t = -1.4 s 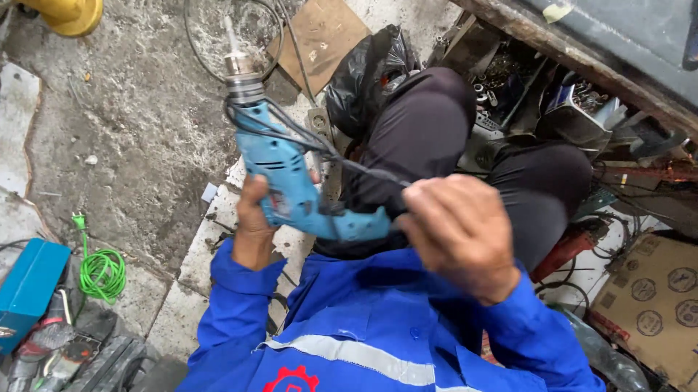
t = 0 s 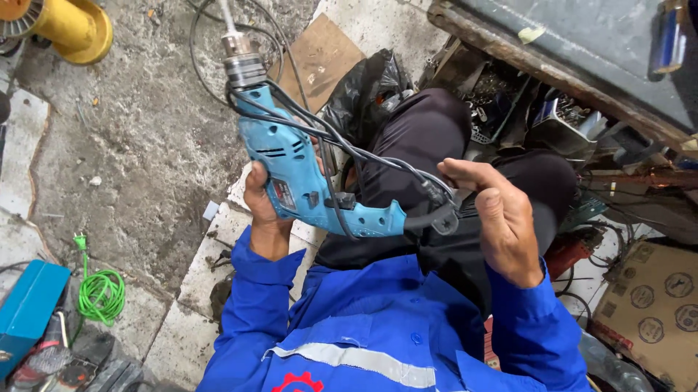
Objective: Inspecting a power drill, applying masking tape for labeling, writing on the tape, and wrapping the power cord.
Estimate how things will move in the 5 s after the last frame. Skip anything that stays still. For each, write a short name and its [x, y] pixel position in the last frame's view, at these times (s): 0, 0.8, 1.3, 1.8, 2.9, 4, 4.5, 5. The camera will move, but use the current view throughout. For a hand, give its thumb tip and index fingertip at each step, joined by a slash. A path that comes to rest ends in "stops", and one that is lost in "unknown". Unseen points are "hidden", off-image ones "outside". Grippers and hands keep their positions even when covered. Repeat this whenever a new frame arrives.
blue corded power drill: [286, 166] [270, 163] [252, 155] [257, 157] [295, 87] [307, 80] [289, 82] [235, 120]
left hand: [248, 166]/[290, 134] [237, 158]/[263, 139] [219, 163]/[234, 149] [226, 163]/[240, 144] [286, 89]/[292, 72] [288, 91]/[312, 62] [287, 108]/[283, 61] [247, 138]/[230, 104]
right hand: [493, 187]/[442, 163] [478, 166]/[478, 139] unknown

